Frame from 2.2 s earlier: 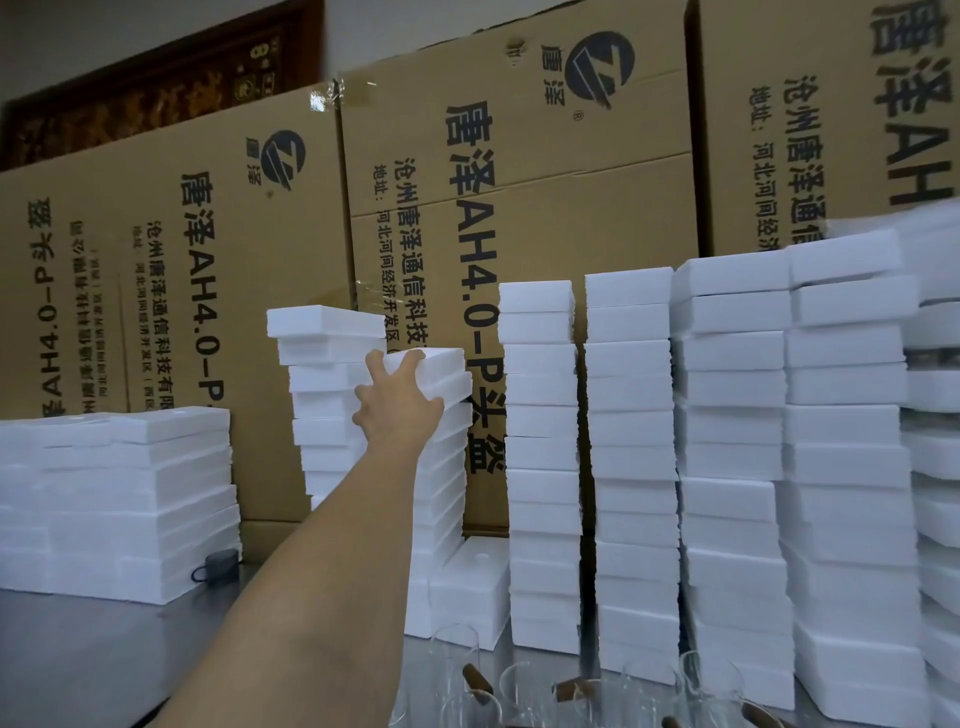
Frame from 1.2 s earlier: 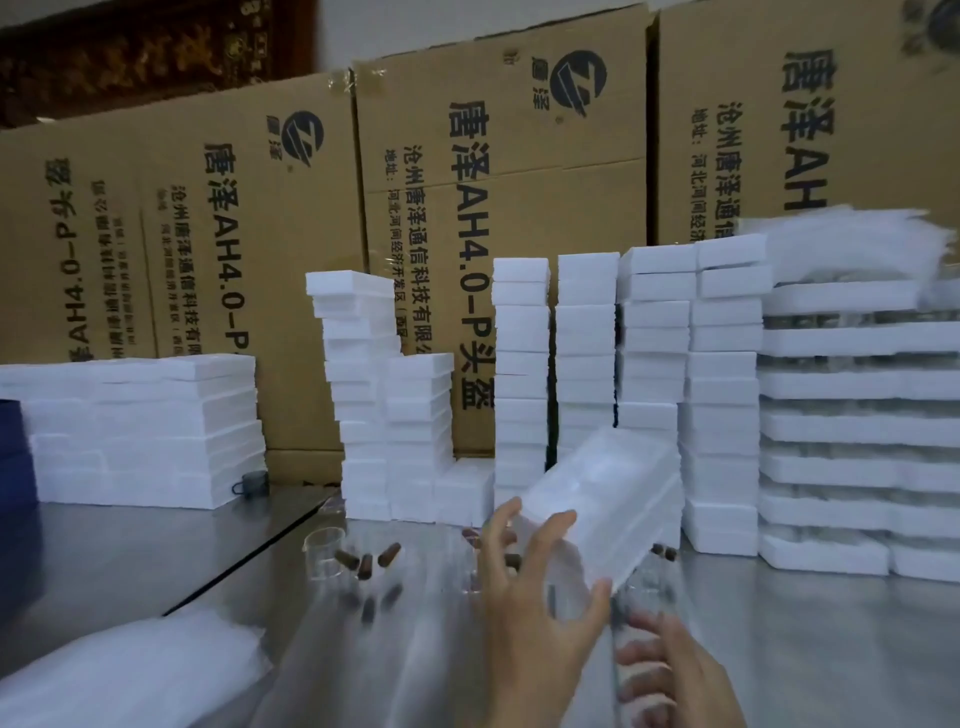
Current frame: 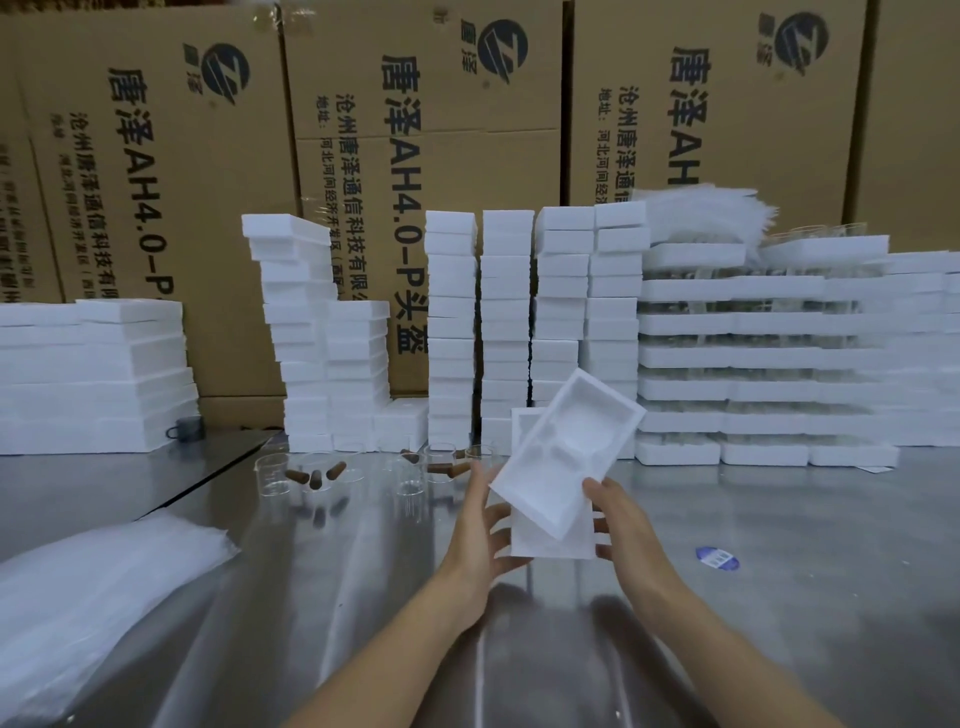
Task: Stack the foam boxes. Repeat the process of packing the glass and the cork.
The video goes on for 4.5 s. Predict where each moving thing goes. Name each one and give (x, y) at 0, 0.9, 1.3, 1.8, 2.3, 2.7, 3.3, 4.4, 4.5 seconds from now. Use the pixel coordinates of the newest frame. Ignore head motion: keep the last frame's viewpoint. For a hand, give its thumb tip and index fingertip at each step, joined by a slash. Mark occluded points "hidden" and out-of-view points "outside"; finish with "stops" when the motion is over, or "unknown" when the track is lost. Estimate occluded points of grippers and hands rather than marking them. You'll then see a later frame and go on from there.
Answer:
white foam box lid: (569, 452) (584, 536) (667, 530) (710, 534) stops
white foam box tray: (550, 518) (498, 539) (581, 530) (627, 522) stops
bubble wrap bag: (98, 593) (98, 593) (98, 593) (45, 602) (99, 552) (409, 463) (440, 562) (437, 548) (441, 547)
spare bubble wrap bags: hidden hidden hidden (39, 617) (93, 566) (396, 479) (424, 587) (380, 595) (380, 595)
left hand: (484, 455)/(517, 469) (477, 499)/(478, 506) (539, 477)/(533, 472) (139, 525)/(87, 524) (78, 480)/(73, 501) (401, 424)/(399, 425) (470, 570)/(483, 534) (450, 551)/(451, 539) (468, 551)/(465, 534)
right hand: (587, 477)/(569, 474) (605, 528)/(621, 522) (554, 531)/(562, 503) (584, 542)/(594, 512) (583, 545)/(594, 511) (583, 544)/(594, 510) (589, 548)/(602, 513) (523, 477)/(522, 455) (522, 479)/(513, 468)

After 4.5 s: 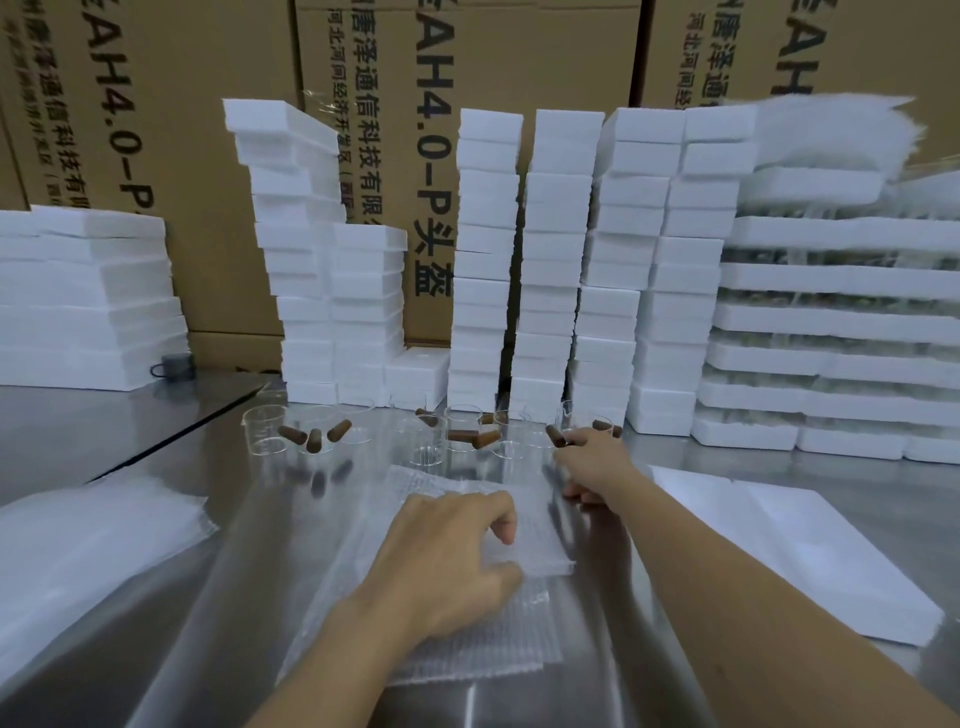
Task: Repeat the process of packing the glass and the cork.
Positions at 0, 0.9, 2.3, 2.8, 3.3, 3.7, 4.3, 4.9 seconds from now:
glass cup with wooden handle: (593, 456) (607, 542) (572, 523) (563, 499) (547, 511) (552, 520) (558, 527) (540, 507)
bubble wrap bag: (462, 533) (436, 588) (576, 507) (628, 553) (654, 582) (667, 598) (679, 596) (620, 551)
left hand: (508, 564)/(502, 537) (532, 579)/(475, 589) (614, 550)/(607, 556) (517, 466)/(497, 399) (582, 506)/(548, 434) (617, 510)/(584, 474) (576, 473)/(576, 456) (527, 455)/(550, 466)
right hand: (564, 458)/(552, 443) (619, 545)/(641, 559) (592, 537)/(572, 545) (580, 539)/(571, 531) (563, 551)/(559, 554) (576, 549)/(545, 546) (617, 561)/(617, 554) (577, 512)/(626, 440)

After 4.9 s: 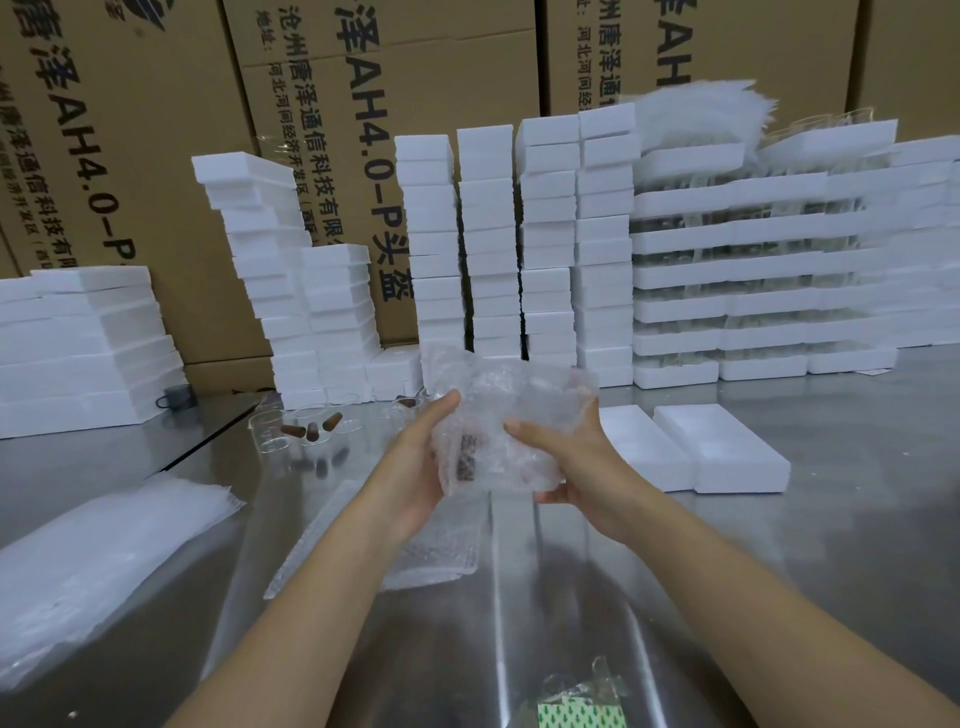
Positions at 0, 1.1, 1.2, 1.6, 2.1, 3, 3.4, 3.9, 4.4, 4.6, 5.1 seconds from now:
white foam box tray: (643, 446) (643, 446) (643, 446) (643, 446) (643, 446) (643, 446) (643, 446) (610, 441) (522, 465) (529, 479) (508, 512)
glass cup with wooden handle: (483, 431) (489, 446) (494, 448) (480, 449) (480, 443) (473, 456) (473, 460) (436, 435) (431, 416) (441, 416) (479, 470)
bubble wrap bag: (510, 423) (509, 428) (507, 432) (484, 446) (483, 444) (476, 457) (477, 460) (442, 432) (437, 415) (447, 415) (484, 468)
left hand: (466, 393)/(491, 405) (499, 418)/(501, 405) (501, 418)/(499, 392) (478, 416)/(512, 433) (476, 406)/(507, 428) (508, 435)/(484, 418) (505, 443)/(491, 425) (464, 420)/(446, 401) (465, 411)/(444, 390) (473, 417)/(452, 394) (519, 474)/(495, 435)
right hand: (501, 422)/(544, 376) (521, 428)/(553, 409) (528, 433)/(551, 414) (506, 445)/(497, 436) (492, 444)/(478, 465) (503, 461)/(488, 441) (504, 425)/(494, 430) (618, 471)/(615, 461) (566, 495)/(552, 474) (576, 496)/(554, 479) (550, 520)/(530, 506)

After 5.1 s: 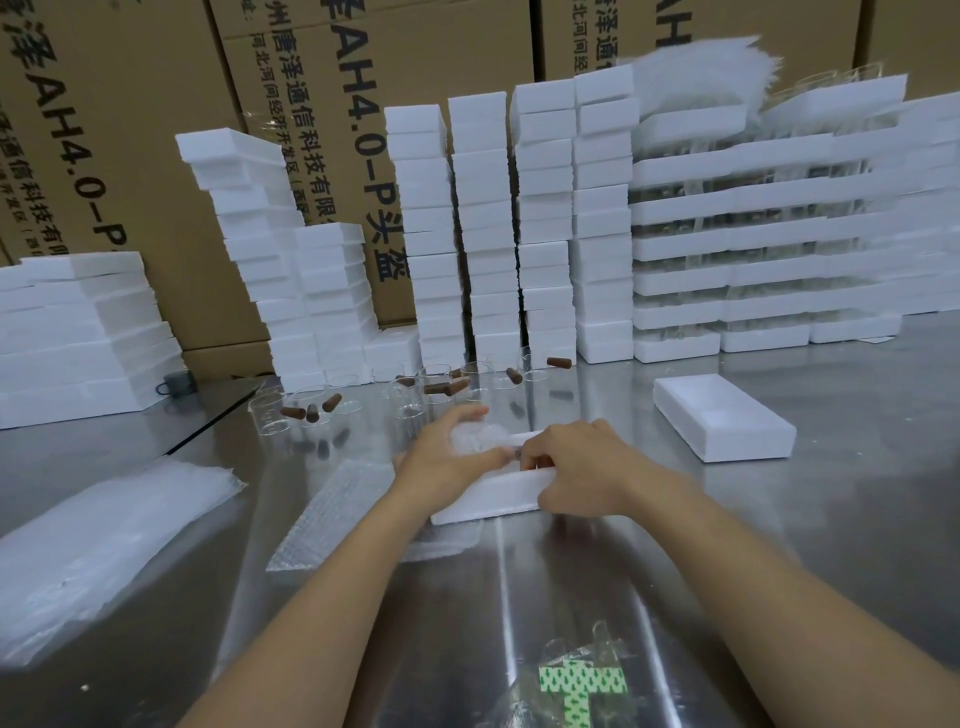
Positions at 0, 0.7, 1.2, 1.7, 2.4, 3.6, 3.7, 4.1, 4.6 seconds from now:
white foam box lid: (723, 417) (723, 417) (723, 417) (723, 417) (723, 417) (491, 366) (484, 369) (513, 391) (520, 419)
left hand: (518, 448)/(494, 410) (452, 413)/(452, 426) (434, 414)/(444, 437) (431, 420)/(443, 449) (435, 449)/(447, 467) (438, 365)/(440, 366) (435, 368)/(439, 363) (460, 414)/(451, 361) (452, 420)/(462, 379)
right hand: (550, 492)/(530, 479) (508, 443)/(509, 445) (504, 454)/(511, 446) (504, 452)/(507, 437) (504, 451)/(512, 441) (538, 408)/(512, 388) (529, 409)/(513, 378) (581, 346)/(568, 367) (559, 397)/(580, 394)

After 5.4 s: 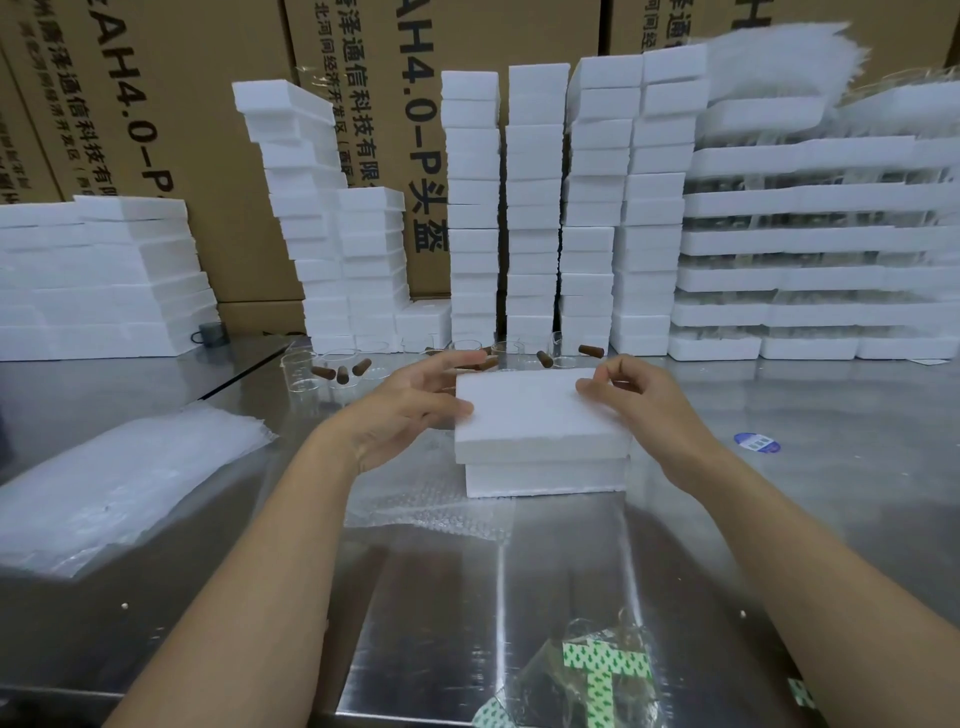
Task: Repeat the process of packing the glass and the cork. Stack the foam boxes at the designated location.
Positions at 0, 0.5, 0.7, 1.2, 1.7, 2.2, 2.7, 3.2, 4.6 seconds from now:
white foam box lid: (542, 416) (540, 411) (540, 415) (541, 420) (540, 419) (542, 416) (466, 236) hidden hidden
white foam box tray: (545, 474) (545, 474) (545, 474) (545, 474) (542, 468) (536, 454) (488, 262) hidden hidden
left hand: (471, 412)/(487, 363) (479, 392)/(487, 373) (481, 389)/(490, 378) (502, 444)/(501, 380) (504, 459)/(501, 381) (504, 465)/(499, 382) (447, 310)/(404, 252) unknown
right hand: (578, 382)/(598, 394) (584, 378)/(578, 379) (583, 387)/(573, 384) (574, 395)/(575, 389) (576, 393)/(575, 387) (598, 466)/(573, 393) (645, 367)/(624, 370) unknown

